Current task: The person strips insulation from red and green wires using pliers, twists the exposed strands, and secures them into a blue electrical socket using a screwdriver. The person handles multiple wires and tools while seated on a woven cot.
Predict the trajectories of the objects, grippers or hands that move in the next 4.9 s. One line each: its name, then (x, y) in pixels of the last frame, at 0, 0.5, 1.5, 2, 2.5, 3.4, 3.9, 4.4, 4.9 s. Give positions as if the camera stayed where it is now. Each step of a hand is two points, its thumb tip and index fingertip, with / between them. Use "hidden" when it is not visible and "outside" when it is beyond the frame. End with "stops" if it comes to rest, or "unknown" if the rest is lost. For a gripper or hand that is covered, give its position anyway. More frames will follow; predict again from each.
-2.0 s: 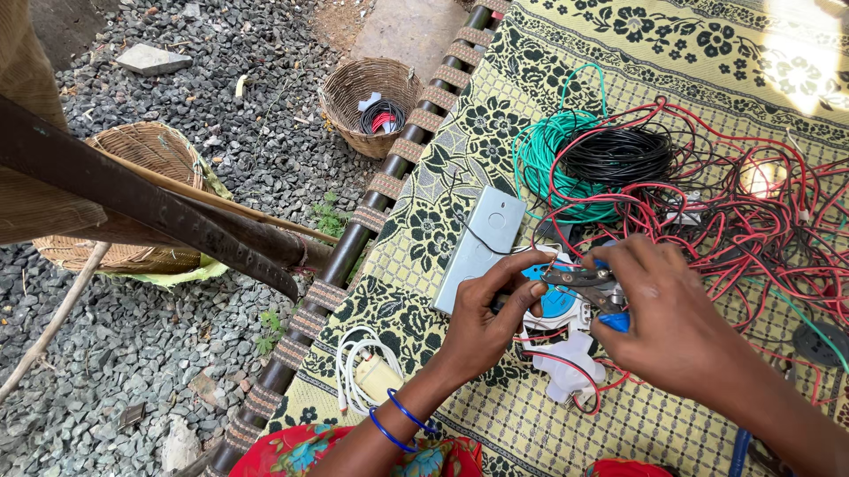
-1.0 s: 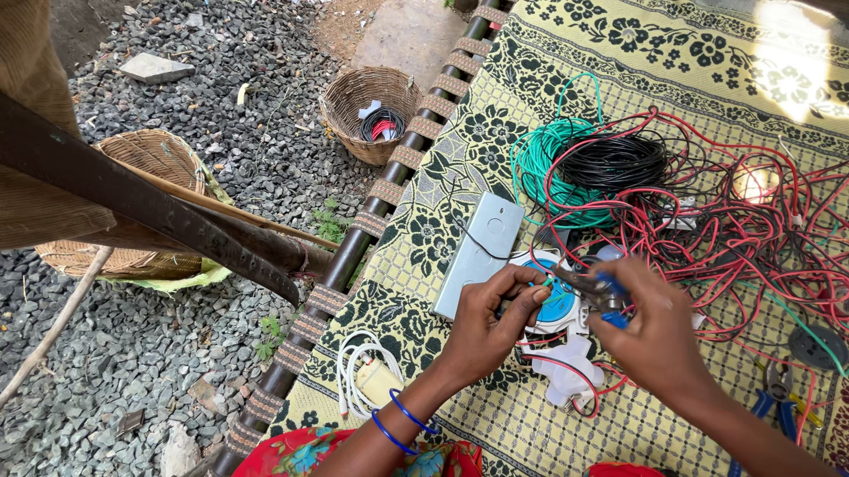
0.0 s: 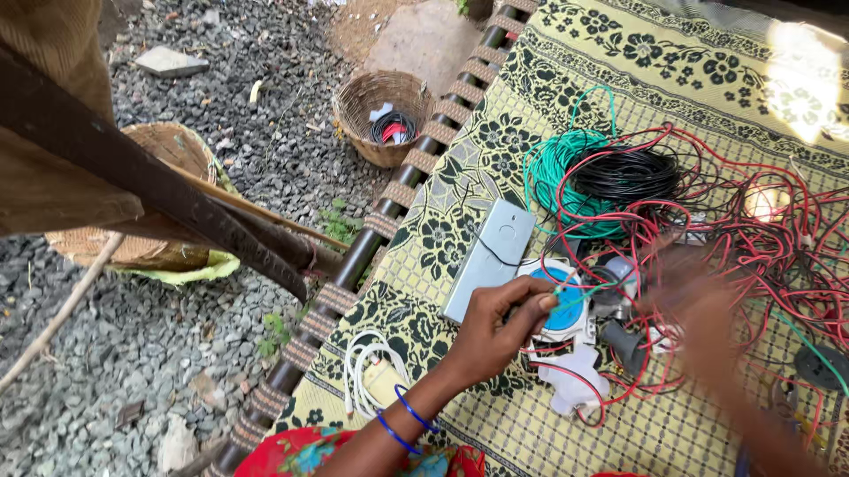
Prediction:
small blue-handled wire stripper: (628, 299) (656, 292) (600, 302) (593, 319) (605, 303) (643, 302) (607, 303) (601, 315) (605, 327)
left hand: (548, 300)/(554, 300) (540, 292)/(549, 283) (551, 302)/(551, 295) (549, 301)/(560, 289) (551, 299)/(562, 292) (548, 301)/(564, 274) (549, 309)/(573, 277) (549, 314)/(572, 280) (560, 319)/(583, 278)
right hand: (603, 335)/(594, 275) (651, 326)/(649, 263) (608, 331)/(607, 283) (584, 344)/(571, 298) (600, 343)/(593, 290) (632, 336)/(631, 282) (606, 336)/(594, 275) (598, 333)/(596, 290) (591, 359)/(588, 307)

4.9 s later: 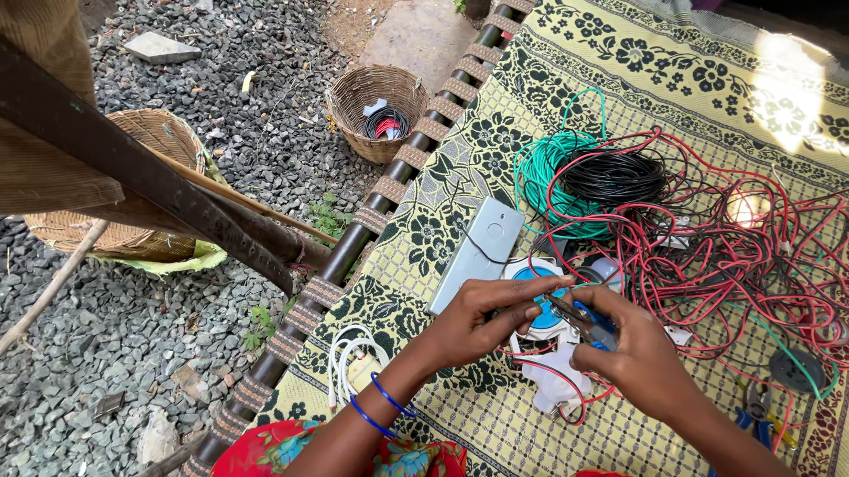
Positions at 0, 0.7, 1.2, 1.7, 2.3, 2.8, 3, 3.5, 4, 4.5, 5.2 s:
small blue-handled wire stripper: (586, 322) (587, 317) (584, 306) (589, 317) (593, 312) (720, 308) (777, 306) (522, 292) (521, 325) stops
short red and green wires: (554, 294) (549, 286) (544, 291) (546, 297) (546, 303) (523, 283) (521, 282) (518, 253) (514, 255) (513, 258) (526, 261)
left hand: (542, 313)/(566, 272) (536, 303)/(546, 294) (537, 304)/(546, 295) (535, 304)/(552, 300) (537, 310)/(553, 303) (505, 286)/(519, 279) (507, 289)/(519, 270) (496, 260)/(505, 250) (503, 263)/(511, 252) (510, 269)/(515, 261) (524, 274)/(525, 265)
right hand: (572, 353)/(571, 302) (583, 348)/(588, 301) (582, 334)/(588, 286) (576, 335)/(584, 300) (583, 341)/(598, 300) (612, 337)/(627, 291) (679, 322)/(708, 263) (519, 315)/(526, 271) (527, 282)/(532, 270) (526, 262)/(523, 250) (538, 267)/(535, 256)

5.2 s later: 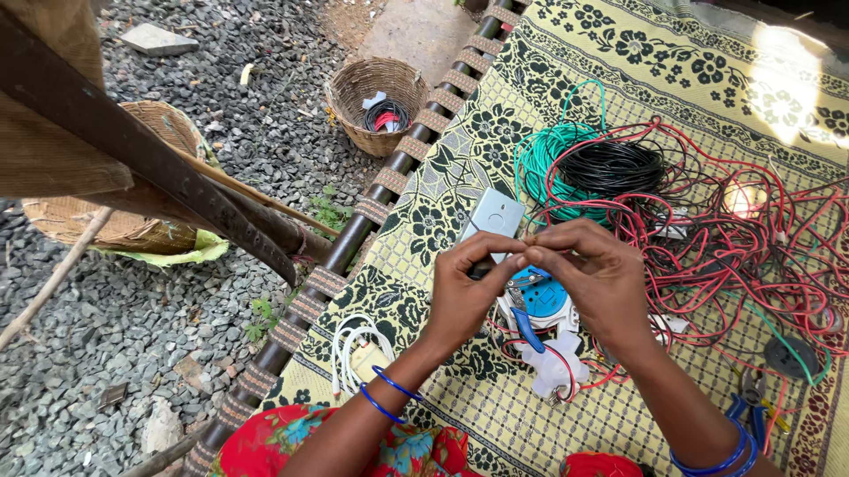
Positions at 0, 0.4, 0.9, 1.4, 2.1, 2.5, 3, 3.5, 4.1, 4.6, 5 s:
short red and green wires: (525, 248) (605, 261) (730, 290) (727, 273) (717, 284) (717, 277) (711, 278) (719, 269) (706, 276) (701, 272) (696, 270)
left hand: (523, 260)/(524, 251) (598, 268)/(577, 266) (752, 312)/(715, 278) (738, 266)/(720, 258) (720, 286)/(718, 278) (720, 280)/(715, 267) (725, 282)/(714, 272) (706, 259)/(681, 263) (693, 260)/(674, 265) (713, 274)/(714, 258) (703, 266)/(692, 258)
right hand: (537, 253)/(534, 242) (607, 271)/(591, 247) (726, 290)/(718, 275) (714, 293)/(722, 274) (713, 294)/(700, 284) (708, 287)/(705, 277) (711, 284)/(683, 278) (728, 293)/(732, 277) (710, 298)/(724, 289) (689, 281)/(665, 287) (684, 287)/(672, 278)

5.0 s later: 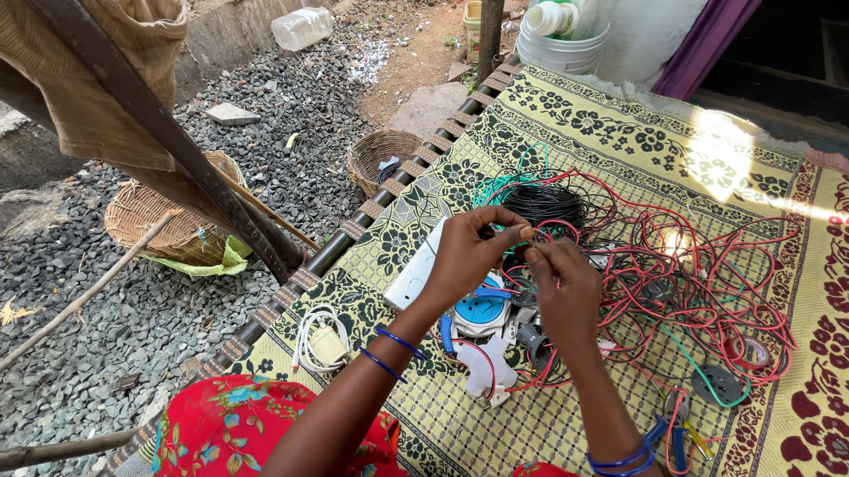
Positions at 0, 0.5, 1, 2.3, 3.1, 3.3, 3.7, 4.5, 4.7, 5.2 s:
left hand: (527, 230)/(526, 228) (522, 239)/(523, 237) (524, 230)/(530, 234) (513, 226)/(523, 230) (527, 236)/(533, 245) (512, 228)/(526, 232) (522, 248)/(524, 242) (520, 244)/(521, 240) (517, 248)/(519, 246) (511, 235)/(517, 236)

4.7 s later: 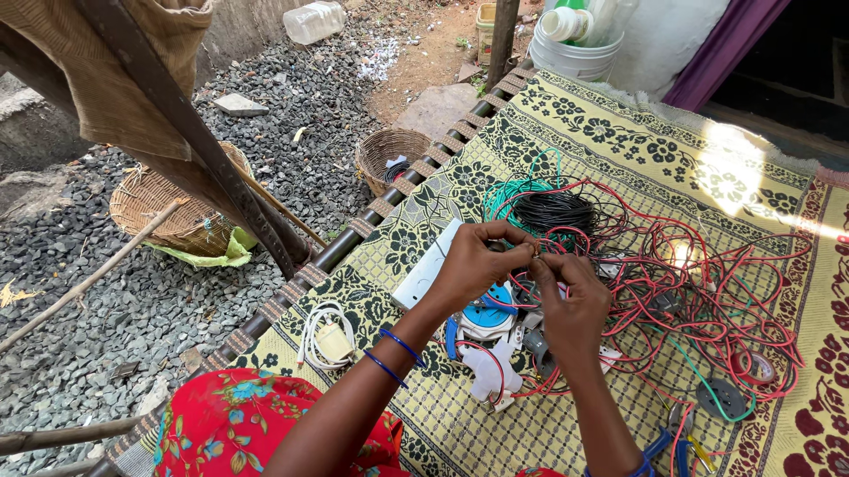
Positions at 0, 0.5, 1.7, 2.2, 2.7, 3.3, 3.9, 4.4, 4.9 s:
short red and green wires: (535, 252) (534, 252) (521, 255) (538, 260) (536, 259) (537, 257) (537, 255) (529, 261) (517, 249)
left hand: (530, 252)/(532, 250) (525, 239)/(531, 240) (506, 213)/(520, 216) (531, 258)/(545, 252) (523, 254)/(529, 252) (530, 253)/(530, 254) (524, 247)/(517, 248) (525, 246)/(531, 254) (512, 234)/(522, 236)
right hand: (535, 263)/(538, 261) (539, 261)/(534, 259) (529, 273)/(518, 272) (552, 271)/(544, 278) (550, 268)/(538, 274) (543, 267)/(532, 271) (538, 264)/(541, 265) (532, 268)/(520, 273) (528, 263)/(523, 258)

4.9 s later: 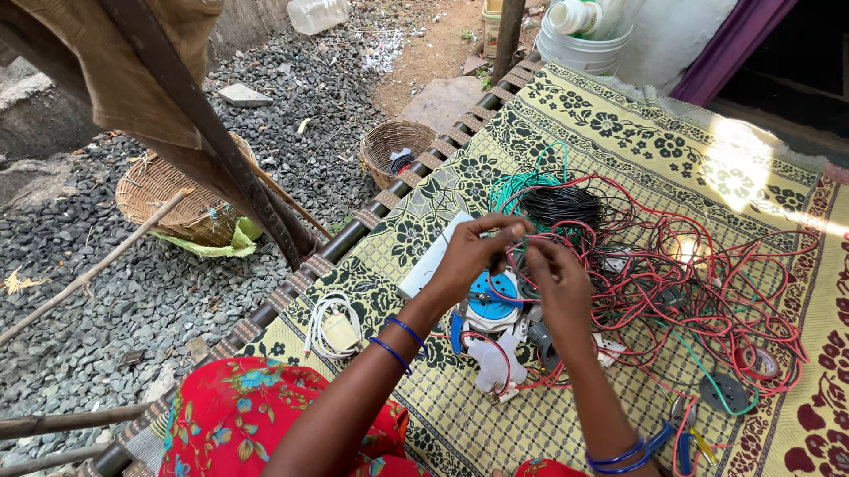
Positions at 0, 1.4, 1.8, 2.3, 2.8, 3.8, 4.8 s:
short red and green wires: (525, 241) (612, 243) (647, 268) (621, 262) (624, 260) (608, 319) (581, 270)
large blue-handled pliers: (679, 429) (679, 429) (679, 429) (688, 460) outside (705, 360) (829, 377)
left hand: (521, 226)/(531, 228) (607, 238)/(602, 246) (647, 267)/(638, 273) (600, 259)/(612, 257) (594, 265)/(613, 262) (612, 316)/(607, 318) (572, 270)/(578, 262)
right hand: (536, 256)/(531, 251) (656, 452)/(685, 458) (669, 437)/(667, 458) (639, 429)/(659, 453) (789, 413)/(791, 434) (593, 381)/(596, 361) (711, 370)/(687, 331)

